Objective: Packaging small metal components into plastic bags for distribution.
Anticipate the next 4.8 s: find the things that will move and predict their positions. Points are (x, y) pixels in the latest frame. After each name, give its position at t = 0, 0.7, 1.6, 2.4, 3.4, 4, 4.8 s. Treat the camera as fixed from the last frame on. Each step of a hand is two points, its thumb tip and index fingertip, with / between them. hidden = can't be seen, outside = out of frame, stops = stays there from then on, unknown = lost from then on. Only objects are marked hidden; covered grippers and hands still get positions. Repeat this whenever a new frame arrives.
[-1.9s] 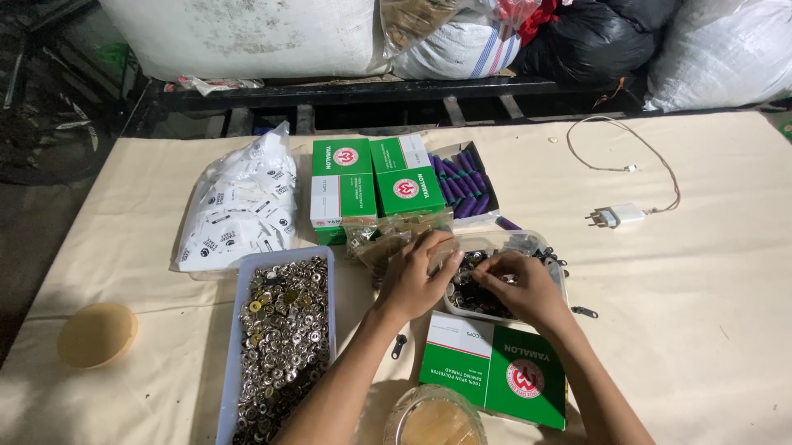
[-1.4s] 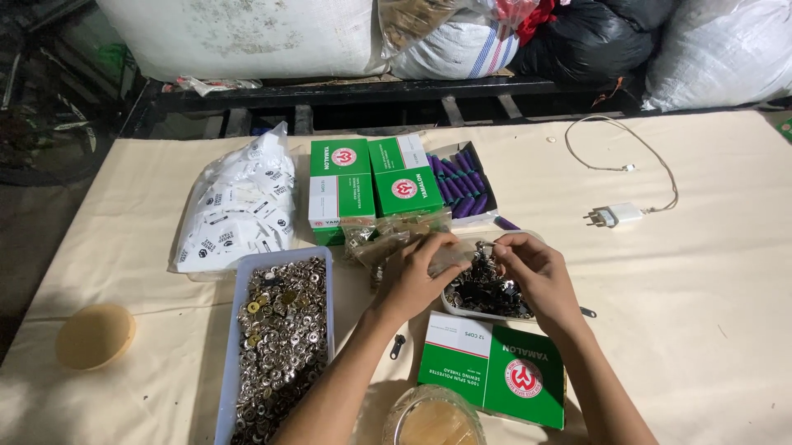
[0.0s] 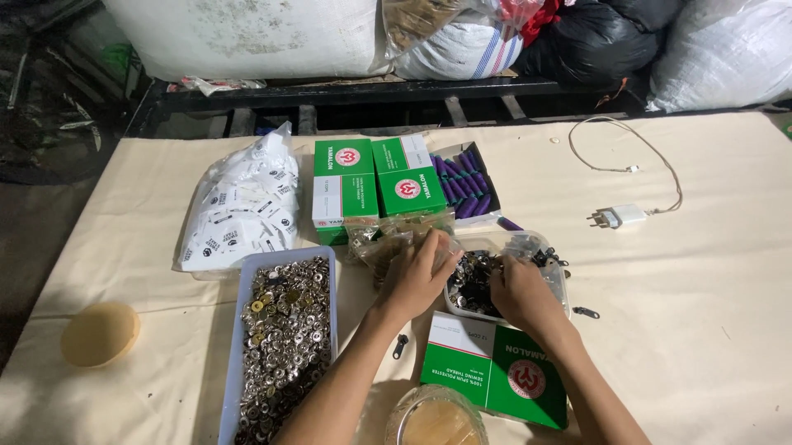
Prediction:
small clear plastic bag of metal parts: (433, 255) (437, 254) (444, 267) (438, 264) (446, 268) (424, 247) (426, 245)
left hand: (460, 255)/(448, 249) (456, 252)/(449, 251) (468, 271)/(471, 259) (459, 261)/(464, 257) (461, 277)/(465, 257) (441, 234)/(431, 226) (453, 240)/(439, 215)
right hand: (494, 271)/(497, 266) (481, 272)/(470, 265) (497, 275)/(473, 254) (485, 269)/(476, 248) (485, 262)/(480, 255) (463, 292)/(452, 297) (453, 308)/(461, 269)

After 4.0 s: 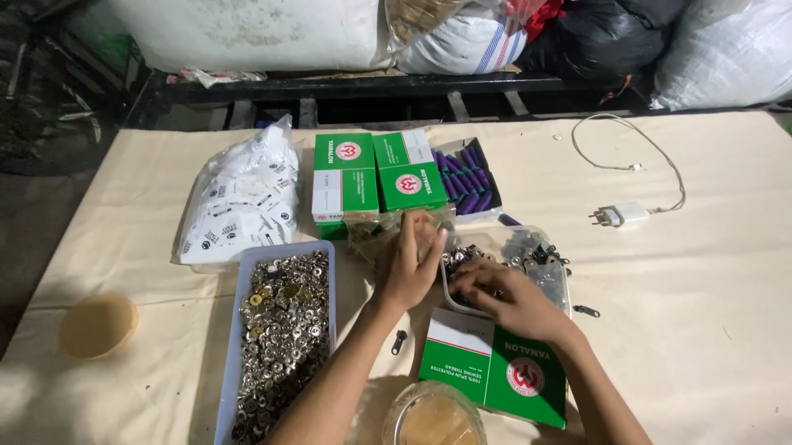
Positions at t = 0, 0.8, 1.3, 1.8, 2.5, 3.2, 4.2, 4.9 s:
small clear plastic bag of metal parts: (424, 244) (426, 241) (421, 240) (434, 256) (442, 263) (443, 261) (437, 257) (428, 249)
left hand: (441, 230)/(431, 222) (453, 236)/(440, 211) (439, 232)/(423, 225) (456, 256)/(463, 246) (462, 262)/(469, 253) (463, 261)/(467, 245) (457, 254)/(463, 253) (448, 241)/(442, 245)
right hand: (463, 288)/(452, 294) (453, 305)/(461, 266) (465, 287)/(469, 260) (475, 258)/(474, 258) (487, 254)/(468, 252) (495, 262)/(473, 248) (512, 246)/(492, 230) (474, 277)/(469, 266)

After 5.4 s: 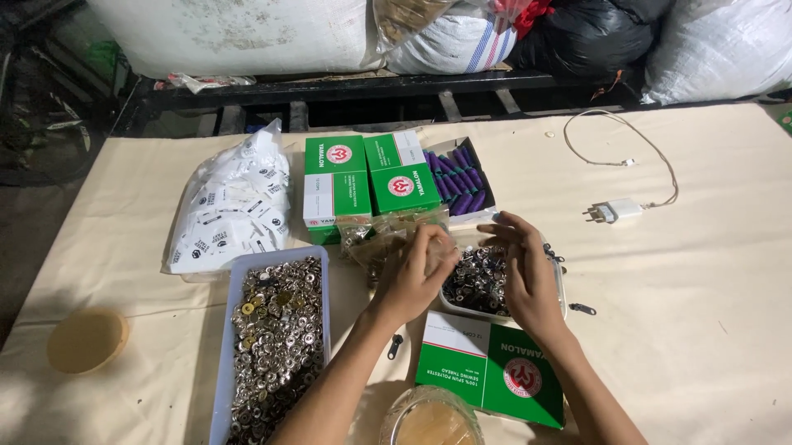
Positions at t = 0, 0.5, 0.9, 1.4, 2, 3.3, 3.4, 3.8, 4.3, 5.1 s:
small clear plastic bag of metal parts: (431, 253) (447, 273) (453, 276) (450, 276) (447, 276) (430, 251) (434, 252) (430, 256) (418, 246) (418, 247)
left hand: (455, 253)/(442, 240) (466, 287)/(463, 264) (486, 309)/(466, 271) (486, 300)/(472, 270) (485, 301)/(467, 269) (460, 248)/(441, 225) (469, 258)/(444, 232) (470, 263)/(456, 240) (443, 241)/(428, 238) (422, 238)/(436, 217)
right hand: (518, 250)/(504, 215) (501, 262)/(482, 229) (497, 265)/(477, 236) (495, 266)/(473, 238) (484, 269)/(461, 233) (494, 263)/(488, 257) (495, 265)/(489, 258) (491, 280)/(490, 270) (492, 287)/(491, 278) (490, 259)/(479, 256)

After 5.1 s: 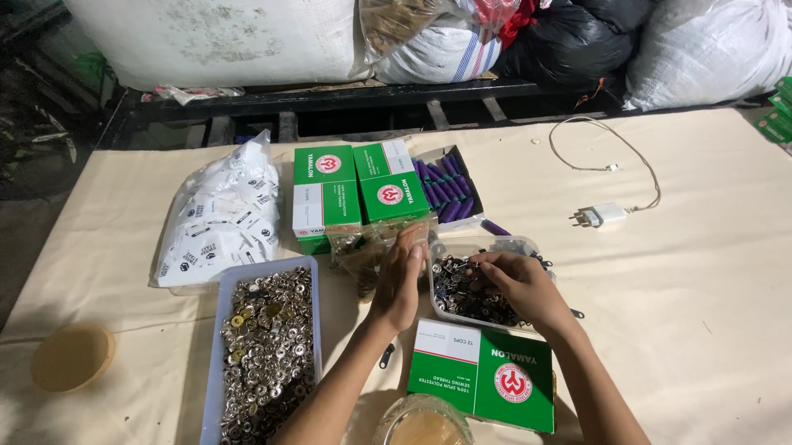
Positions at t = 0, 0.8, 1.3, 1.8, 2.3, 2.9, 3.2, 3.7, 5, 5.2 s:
left hand: (412, 245)/(426, 223) (412, 240)/(429, 240) (441, 250)/(435, 236) (440, 253)/(431, 239) (440, 257)/(438, 242) (434, 277)/(441, 236) (445, 257)/(435, 228) (441, 250)/(434, 228) (445, 260)/(439, 239) (445, 266)/(440, 244)
right hand: (480, 264)/(469, 261) (459, 287)/(458, 273) (461, 283)/(456, 263) (501, 266)/(495, 260) (473, 274)/(473, 276) (471, 279)/(464, 273) (481, 279)/(471, 272) (473, 284)/(464, 274) (485, 292)/(480, 285) (480, 296)/(477, 283)

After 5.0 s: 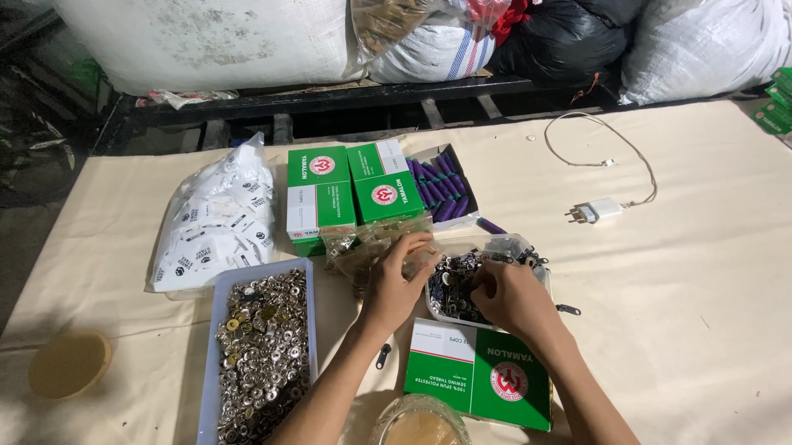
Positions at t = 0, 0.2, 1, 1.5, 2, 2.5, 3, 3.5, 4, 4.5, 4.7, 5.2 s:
small clear plastic bag of metal parts: (413, 262) (415, 262) (418, 263) (405, 255) (403, 253) (407, 253) (404, 253) (394, 259) (411, 261) (411, 261) (398, 234) (418, 250)
left hand: (438, 260)/(432, 239) (439, 265)/(433, 243) (443, 273)/(430, 248) (418, 244)/(420, 239) (428, 249)/(415, 232) (429, 249)/(421, 224) (420, 245)/(417, 227) (389, 237)/(398, 255) (350, 377)/(352, 327) (413, 255)/(398, 226) (421, 233)/(400, 208) (449, 263)/(434, 222)
right hand: (480, 291)/(475, 284) (476, 295)/(472, 282) (463, 299)/(456, 285) (449, 307)/(444, 285) (461, 300)/(452, 276) (478, 280)/(472, 262) (471, 282)/(466, 271) (474, 279)/(471, 268) (472, 280)/(471, 266) (472, 276)/(472, 266) (470, 282)/(469, 263) (467, 284)/(468, 266)

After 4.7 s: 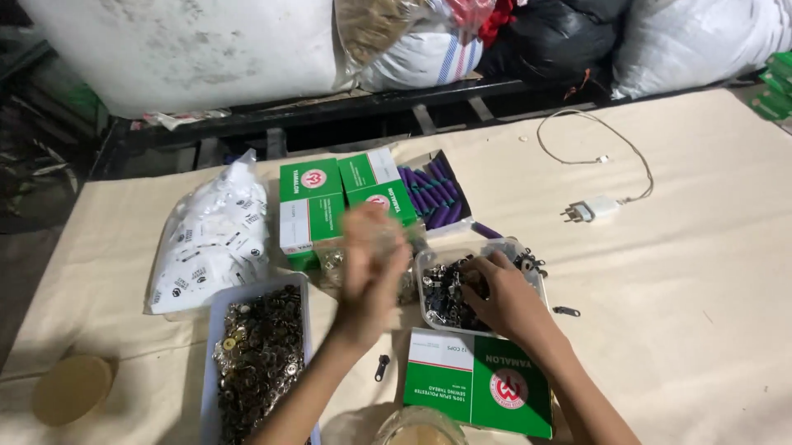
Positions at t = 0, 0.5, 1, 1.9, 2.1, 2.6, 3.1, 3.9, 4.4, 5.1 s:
small clear plastic bag of metal parts: (384, 247) (408, 261) (411, 264) (402, 270) (391, 260) (408, 275) (407, 274) (406, 271) (393, 265) (386, 265)
left hand: (408, 245)/(387, 220) (440, 273)/(424, 231) (439, 272)/(417, 236) (434, 274)/(408, 264) (417, 256)/(392, 253) (432, 282)/(415, 268) (428, 280)/(414, 269) (425, 279)/(418, 263) (392, 242)/(397, 232) (371, 232)/(375, 225)
right hand: (465, 289)/(464, 270) (462, 291)/(463, 273) (473, 281)/(477, 262) (470, 282)/(466, 273) (458, 284)/(455, 258) (440, 324)/(432, 297) (468, 295)/(469, 276) (462, 286)/(455, 267) (476, 277)/(472, 261) (478, 277)/(470, 263)

